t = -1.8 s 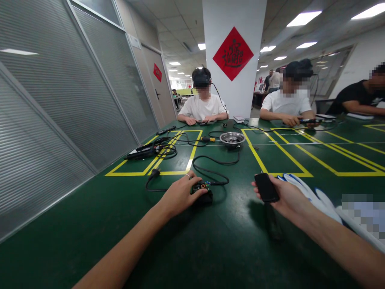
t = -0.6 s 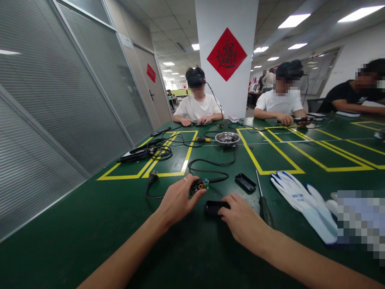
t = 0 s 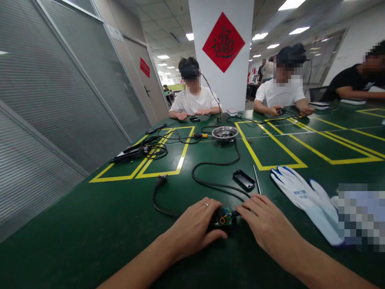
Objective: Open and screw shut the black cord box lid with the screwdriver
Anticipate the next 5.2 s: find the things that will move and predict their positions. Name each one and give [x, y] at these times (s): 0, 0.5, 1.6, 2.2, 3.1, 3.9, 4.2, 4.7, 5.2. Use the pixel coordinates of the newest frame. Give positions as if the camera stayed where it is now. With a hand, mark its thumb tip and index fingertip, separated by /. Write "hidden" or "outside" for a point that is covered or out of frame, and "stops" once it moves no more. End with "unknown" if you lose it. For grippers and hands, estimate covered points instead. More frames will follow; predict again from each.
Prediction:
black cord box lid: [244, 180] [244, 180] [247, 187] [241, 184] [214, 213] [219, 214] stops
black cord box base shell: [223, 225] [227, 224] [216, 223] [210, 222] [217, 221] [220, 222] [219, 224] [219, 223] [220, 221]
black power cord with inline circuit board: [223, 217] [225, 219] [215, 218] [210, 215] [215, 216] stops
green-handled screwdriver: [258, 186] [258, 186] [258, 186] [258, 186] [258, 186] [258, 186] [258, 203] [291, 178] [275, 180]
left hand: [225, 234]/[224, 210] [224, 236]/[234, 210] [216, 230]/[230, 209] [219, 215]/[219, 190] [211, 224]/[221, 203] [223, 230]/[225, 197] [225, 231]/[223, 195] [221, 227]/[226, 197] [221, 225]/[227, 205]
right hand: [249, 217]/[234, 210] [243, 221]/[233, 215] [251, 193]/[247, 185] [251, 200]/[251, 185] [254, 211]/[247, 203] [273, 208]/[250, 198] [273, 213]/[251, 209] [291, 186]/[303, 172] [282, 183]/[285, 172]

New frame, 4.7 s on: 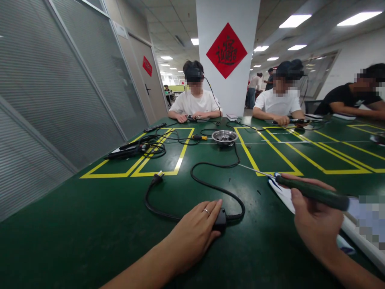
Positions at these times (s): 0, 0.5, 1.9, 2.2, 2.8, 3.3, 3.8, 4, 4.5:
green-handled screwdriver: [295, 183] [277, 186] [291, 196] [290, 196] [292, 193] [289, 197] [285, 201] [284, 203] [269, 212]
small black screw: hidden [231, 181] [225, 208] [223, 210] hidden hidden hidden hidden hidden
small black screw: [259, 193] [259, 193] [259, 193] [259, 193] [259, 193] [241, 198] [222, 203] [214, 205] [200, 218]
left hand: [220, 231]/[226, 200] [221, 229]/[227, 209] [220, 231]/[225, 215] [220, 231]/[226, 212] [220, 229]/[228, 209] [209, 221]/[218, 205] [204, 211]/[210, 214] [202, 207]/[209, 208] [201, 208]/[205, 213]
right hand: [291, 192]/[303, 179] [282, 189]/[285, 178] [313, 193]/[313, 186] [308, 192]/[309, 186] [310, 190]/[312, 183] unknown

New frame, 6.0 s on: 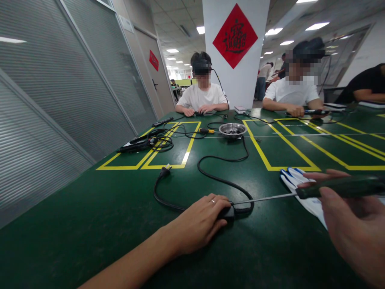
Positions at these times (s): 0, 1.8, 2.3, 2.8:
black cord box lid: [227, 211] [227, 211] [226, 211] [218, 210]
black cord box base shell: [229, 218] [229, 218] [228, 218] [220, 220]
green-handled screwdriver: [307, 192] hidden [304, 187] [316, 192]
left hand: [226, 224]/[234, 210] [226, 223]/[235, 211] [226, 224]/[235, 211] [213, 227]/[221, 202]

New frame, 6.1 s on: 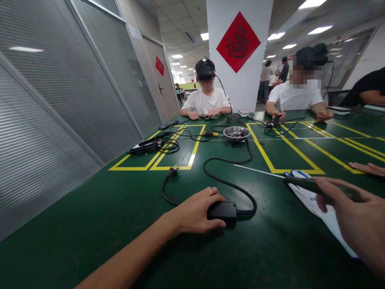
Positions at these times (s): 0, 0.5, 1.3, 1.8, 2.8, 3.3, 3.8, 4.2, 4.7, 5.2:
black cord box lid: [223, 210] [202, 187] [237, 218] [250, 216] [245, 176] [251, 180] stops
black cord box base shell: [225, 218] [204, 194] [200, 194] [200, 194] [200, 194] [202, 196] [225, 225] [233, 220] [235, 223] [235, 223]
black power cord with inline circuit board: [223, 213] [202, 189] [200, 189] [200, 189] [199, 181] [201, 177] [221, 197] [230, 215] [232, 218] [233, 219]
green-handled screwdriver: hidden [278, 200] [287, 202] stops
left hand: [226, 230]/[230, 206] [208, 196]/[207, 185] [245, 241]/[239, 205] [232, 214]/[225, 194] [205, 183]/[201, 178] [206, 179]/[201, 174] [226, 204]/[220, 190] [232, 233]/[233, 206] [231, 231]/[234, 215] [239, 234]/[245, 204]

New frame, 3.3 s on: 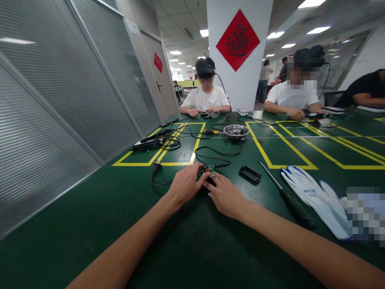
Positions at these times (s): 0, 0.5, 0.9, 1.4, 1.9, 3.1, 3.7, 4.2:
black cord box lid: [250, 174] [250, 174] [250, 174] [250, 174] [250, 174] [250, 176] [229, 202] [232, 203]
black cord box base shell: [209, 184] [232, 204] [237, 202] [239, 205] [239, 204] [241, 204] [247, 202] [244, 200]
black power cord with inline circuit board: [206, 169] [226, 186] [233, 202] [234, 205] [235, 205] [234, 205] [235, 202] [234, 202]
left hand: [209, 172]/[204, 168] [228, 193]/[223, 182] [234, 219]/[234, 196] [232, 217]/[235, 204] [240, 220]/[245, 194] [237, 201]/[236, 180] [230, 211]/[239, 191] [243, 224]/[242, 188]
right hand: [212, 192]/[205, 182] [248, 217]/[240, 205] [256, 207]/[242, 199] [255, 210]/[242, 203] [255, 201]/[250, 191] [258, 191]/[260, 185] [265, 197]/[261, 190] [281, 192]/[267, 182]

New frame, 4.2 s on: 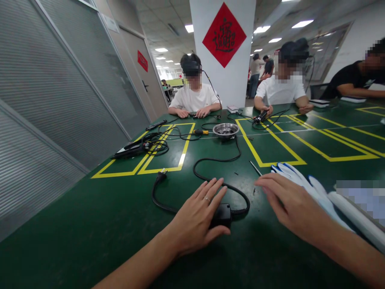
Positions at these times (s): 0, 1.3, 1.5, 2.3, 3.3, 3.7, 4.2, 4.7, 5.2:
green-handled screwdriver: [260, 173] [297, 196] [288, 194] [304, 191] [297, 192] [299, 189] [295, 184] stops
left hand: [231, 235]/[230, 194] [228, 226]/[232, 204] [227, 223]/[232, 207] [227, 224]/[230, 209] [227, 224]/[230, 206] [227, 224]/[230, 208] stops
right hand: [270, 196]/[254, 187] [283, 199]/[303, 189] [278, 200]/[292, 191] [318, 189]/[327, 177] [304, 188]/[307, 177] [307, 185]/[309, 176] [294, 187]/[332, 156] unknown

